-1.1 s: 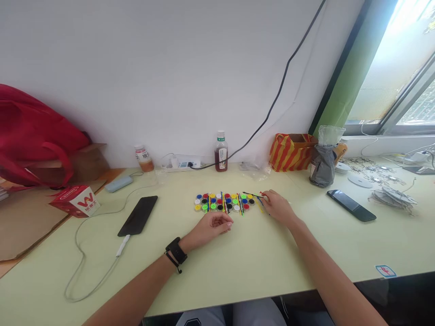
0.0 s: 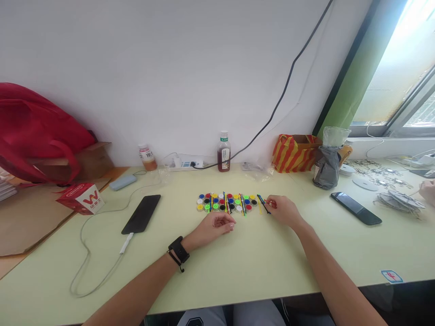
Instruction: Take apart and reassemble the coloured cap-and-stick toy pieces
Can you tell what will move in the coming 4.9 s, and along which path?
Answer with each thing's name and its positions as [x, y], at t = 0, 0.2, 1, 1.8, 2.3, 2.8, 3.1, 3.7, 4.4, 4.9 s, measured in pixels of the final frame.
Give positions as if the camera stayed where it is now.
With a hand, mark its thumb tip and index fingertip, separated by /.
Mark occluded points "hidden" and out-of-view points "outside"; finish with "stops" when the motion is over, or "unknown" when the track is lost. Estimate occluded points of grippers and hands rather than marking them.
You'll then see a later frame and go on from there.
red toy cap: [249, 207] [249, 207] [233, 222] [232, 219] [231, 219] [230, 218] [229, 220] [232, 220] [231, 217] [229, 214]
red toy stick: hidden hidden [241, 219] [240, 219] [237, 219] [235, 221] [231, 223] [233, 229] [234, 221] [234, 216]
left hand: [236, 226]/[236, 227] [236, 226]/[236, 227] [235, 223]/[235, 218] [231, 216]/[234, 218] [234, 225]/[236, 220] [233, 225]/[235, 219] [231, 226]/[232, 223] [234, 227]/[235, 222] [232, 223]/[230, 217] [231, 219]/[229, 213]
right hand: [269, 206]/[268, 208] [259, 207]/[255, 206] [234, 226]/[232, 224] [242, 216]/[241, 219] [237, 220]/[235, 222] [237, 221]/[237, 223] [237, 224]/[238, 226] [240, 217]/[237, 210] [239, 217]/[248, 227] [238, 219]/[237, 197]

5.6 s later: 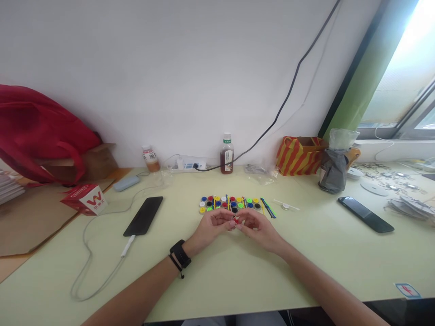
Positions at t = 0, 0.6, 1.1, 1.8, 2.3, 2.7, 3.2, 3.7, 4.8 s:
red toy cap: [235, 219] [235, 219] [236, 222] [283, 204] [286, 206] stops
red toy stick: [238, 221] [237, 223] [238, 229] [281, 200] [283, 204] [285, 205] stops
blue toy cap: [250, 206] [250, 206] [250, 206] [250, 206] [250, 206] [250, 206] [250, 206] [256, 211] [235, 223]
blue toy stick: [268, 208] [268, 208] [268, 208] [268, 208] [268, 208] [266, 205] [265, 209] [262, 213] [230, 221]
left hand: [236, 224]/[235, 217] [236, 223]/[233, 218] [236, 226]/[234, 220] [240, 229]/[239, 230] [240, 231]/[239, 232] [240, 234]/[239, 233] [240, 234]/[239, 233] [240, 234]/[239, 233] [237, 224]/[239, 219]
right hand: [238, 226]/[236, 217] [242, 224]/[244, 222] [238, 226]/[240, 224] [283, 204]/[284, 205] [279, 205]/[278, 204] [272, 209]/[274, 214] [261, 209]/[257, 206] [258, 213]/[257, 211] [243, 221]/[240, 218]

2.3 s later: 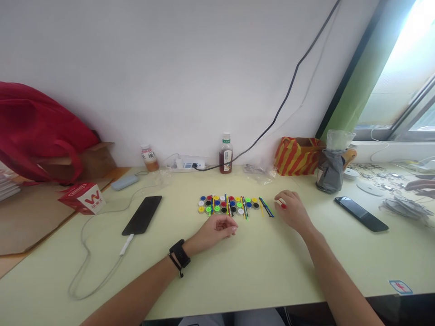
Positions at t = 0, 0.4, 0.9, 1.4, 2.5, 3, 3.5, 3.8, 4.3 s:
blue toy cap: [249, 205] [249, 205] [249, 205] [255, 210] [234, 221] [232, 218] [229, 221] [232, 224] [230, 218]
blue toy stick: [267, 207] [264, 204] [263, 208] [260, 211] [229, 219] [229, 220] [229, 225] [233, 225] [232, 226]
left hand: [239, 230]/[237, 231] [238, 232]/[238, 232] [238, 232]/[238, 232] [238, 232]/[238, 232] [235, 222]/[238, 218] [237, 228]/[236, 218] [233, 227]/[233, 227] [236, 230]/[233, 227] [233, 227]/[226, 221]
right hand: [277, 205]/[276, 204] [270, 208]/[272, 213] [259, 208]/[256, 205] [256, 212]/[255, 210] [242, 220]/[238, 217] [240, 223]/[237, 221] [238, 225]/[236, 222] [238, 221]/[236, 218] [244, 218]/[240, 202]

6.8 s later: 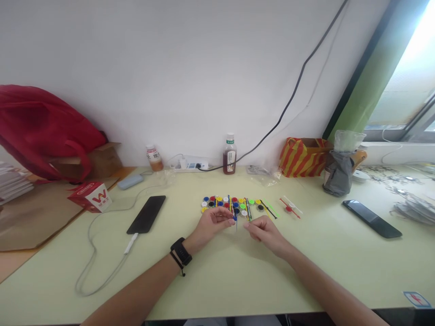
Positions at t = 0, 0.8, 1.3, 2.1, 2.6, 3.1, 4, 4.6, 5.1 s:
blue toy cap: [235, 219] [234, 219] [238, 222] [283, 206] hidden hidden [281, 206] stops
blue toy stick: [237, 223] [235, 225] [240, 230] [282, 204] stops
black toy cap: [260, 207] [260, 207] [260, 207] [260, 207] [260, 207] [260, 207] [236, 229] [235, 222] [234, 221]
black toy stick: [268, 209] [268, 209] [268, 209] [268, 209] [265, 205] [269, 204] [244, 224] [241, 220] [238, 224]
left hand: [235, 223]/[232, 218] [236, 224]/[232, 218] [237, 227]/[234, 221] [238, 225]/[236, 227] [238, 227]/[236, 228] [238, 227]/[236, 228] [238, 228]/[241, 225] [233, 219]/[239, 218] [238, 229]/[239, 220]
right hand: [243, 225]/[253, 239] [244, 227]/[240, 209] [240, 227]/[240, 227] [282, 206]/[282, 209] [270, 209]/[268, 210] [269, 207]/[264, 204] [242, 226]/[238, 225] [246, 219]/[242, 218] [242, 223]/[240, 225]

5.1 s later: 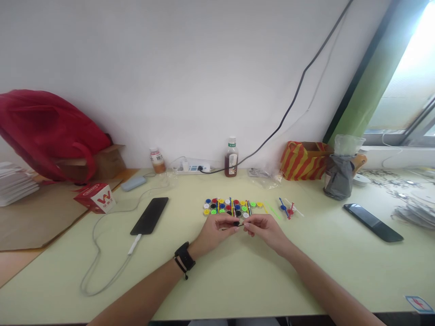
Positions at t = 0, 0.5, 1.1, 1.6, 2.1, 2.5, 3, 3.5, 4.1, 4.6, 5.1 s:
right hand: [244, 224]/[242, 227] [244, 225]/[243, 227] [248, 223]/[243, 210] [243, 226]/[248, 232] [244, 227]/[242, 211] [247, 221]/[254, 234] [244, 230]/[241, 211] [243, 229]/[249, 231] [246, 229]/[241, 217] [243, 232]/[242, 225] [247, 231]/[240, 212]

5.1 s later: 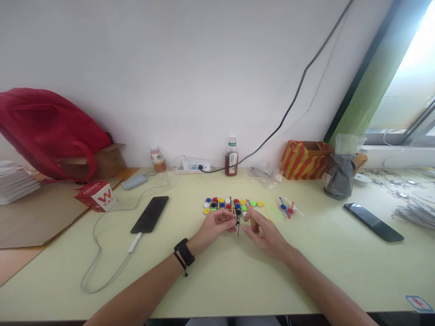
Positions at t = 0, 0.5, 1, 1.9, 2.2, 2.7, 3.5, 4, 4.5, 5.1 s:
black toy cap: [237, 222] [238, 222] [238, 222] [237, 221] [238, 223] [242, 223] [281, 205] [278, 204] stops
black toy stick: [239, 226] [238, 228] [238, 227] [239, 226] [240, 223] [244, 226] [282, 204] [278, 202] stops
left hand: [238, 222]/[237, 220] [238, 223]/[237, 219] [238, 223]/[237, 220] [238, 223]/[236, 219] [238, 223]/[236, 220] [239, 224]/[239, 222] [240, 226]/[238, 228] stops
right hand: [247, 229]/[240, 210] [243, 231]/[243, 229] [246, 225]/[252, 238] [242, 232]/[255, 243] [242, 233]/[244, 237] [243, 225]/[246, 229] [282, 206]/[284, 209] stops

